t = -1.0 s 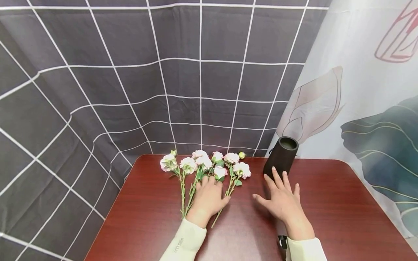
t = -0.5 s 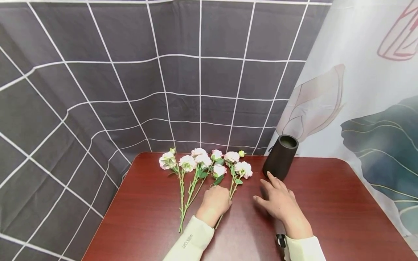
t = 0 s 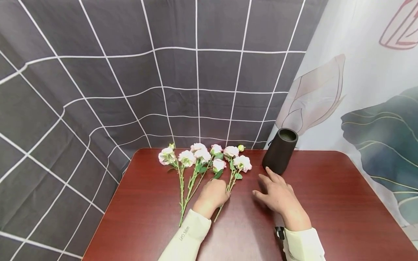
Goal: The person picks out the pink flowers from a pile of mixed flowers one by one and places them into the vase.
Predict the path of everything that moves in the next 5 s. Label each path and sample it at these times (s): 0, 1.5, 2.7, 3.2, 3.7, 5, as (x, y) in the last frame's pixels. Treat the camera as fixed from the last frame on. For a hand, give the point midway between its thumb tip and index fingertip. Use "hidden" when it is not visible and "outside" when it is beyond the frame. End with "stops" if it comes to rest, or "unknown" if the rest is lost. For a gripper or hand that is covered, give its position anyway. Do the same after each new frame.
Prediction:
pink flower stem with two blooms and a bud: (233, 174) (237, 170) (251, 160) (253, 162) (255, 159) (338, 96)
left hand: (229, 195) (233, 194) (244, 189) (244, 189) (243, 192) (245, 194)
right hand: (259, 185) (256, 186) (248, 182) (248, 182) (249, 180) (317, 117)

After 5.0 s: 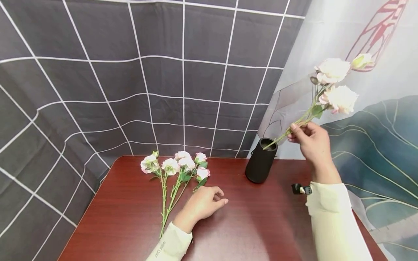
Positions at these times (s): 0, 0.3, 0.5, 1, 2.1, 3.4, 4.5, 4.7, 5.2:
pink flower stem with two blooms and a bud: (312, 109) (319, 101) (306, 105) (288, 116) (287, 120) (275, 131) (271, 133) stops
left hand: (228, 201) (227, 201) (228, 200) (228, 201) (226, 201) (223, 199) (199, 200) (199, 200) (197, 203)
right hand: (295, 128) (300, 118) (292, 123) (279, 136) (282, 135) (281, 142) (271, 174) (261, 181) (248, 192)

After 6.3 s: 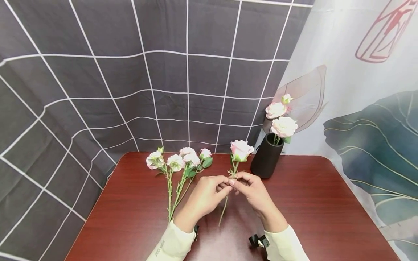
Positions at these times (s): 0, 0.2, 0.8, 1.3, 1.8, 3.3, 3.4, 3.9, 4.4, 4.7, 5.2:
single pink rose: (234, 171) (238, 170) (247, 164) (278, 140) (300, 111) (271, 127) (270, 127) (269, 126) (265, 130) (267, 133) (267, 133)
left hand: (235, 188) (235, 191) (233, 197) (231, 197) (227, 193) (227, 191) (226, 191) (226, 191) (215, 184) (192, 184) (190, 188)
right hand: (233, 183) (236, 180) (242, 174) (272, 146) (295, 118) (279, 131) (278, 132) (276, 127) (275, 132) (280, 136) (262, 169)

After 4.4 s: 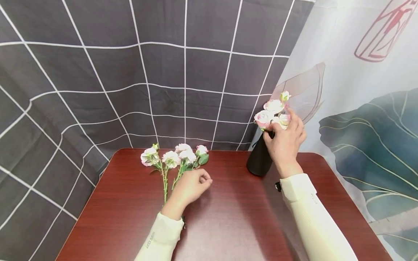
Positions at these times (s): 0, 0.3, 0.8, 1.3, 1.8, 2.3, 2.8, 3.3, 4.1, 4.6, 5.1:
single pink rose with green leaves: (194, 167) (194, 167) (194, 167) (207, 167) (242, 164) (250, 169) (248, 169) (257, 166) (333, 100) (295, 117) (279, 138)
left hand: (212, 182) (189, 181) (186, 186) (195, 187) (225, 189) (230, 195) (231, 197) (229, 199) unknown
right hand: (273, 130) (278, 134) (260, 167) (241, 182) (236, 176) (251, 169) (250, 170) (262, 164) (338, 96) (301, 116) (281, 141)

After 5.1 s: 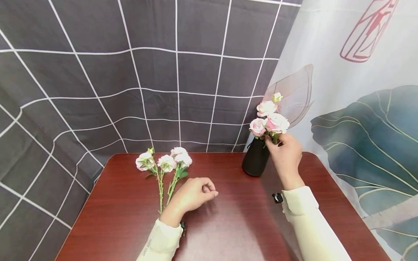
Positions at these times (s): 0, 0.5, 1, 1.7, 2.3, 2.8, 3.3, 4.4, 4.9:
leafy pink flower stem with two blooms: (176, 176) (176, 176) (176, 176) (179, 178) (204, 174) (226, 177) (235, 172) (228, 175) (255, 166)
left hand: (218, 195) (198, 186) (179, 187) (174, 189) (198, 182) (219, 187) (223, 191) (228, 196) (226, 192)
right hand: (274, 141) (274, 141) (268, 166) (250, 177) (230, 186) (228, 183) (238, 172) (232, 180) (261, 170)

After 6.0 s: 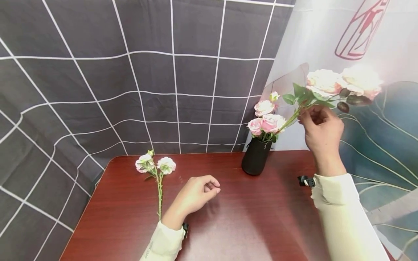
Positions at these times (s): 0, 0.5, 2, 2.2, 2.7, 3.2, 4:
leafy pink flower stem with two blooms: (303, 107) (283, 122) (273, 134) stops
pale pink flower stem with two blooms and a bud: (159, 182) (159, 182) (159, 182) (159, 182) (159, 182) (160, 181) (175, 166)
left hand: (222, 190) (221, 190) (207, 182) (190, 180) (164, 187) (166, 193) (181, 180)
right hand: (307, 111) (290, 124) (276, 134) (277, 132) (280, 148) (261, 173) (236, 183)

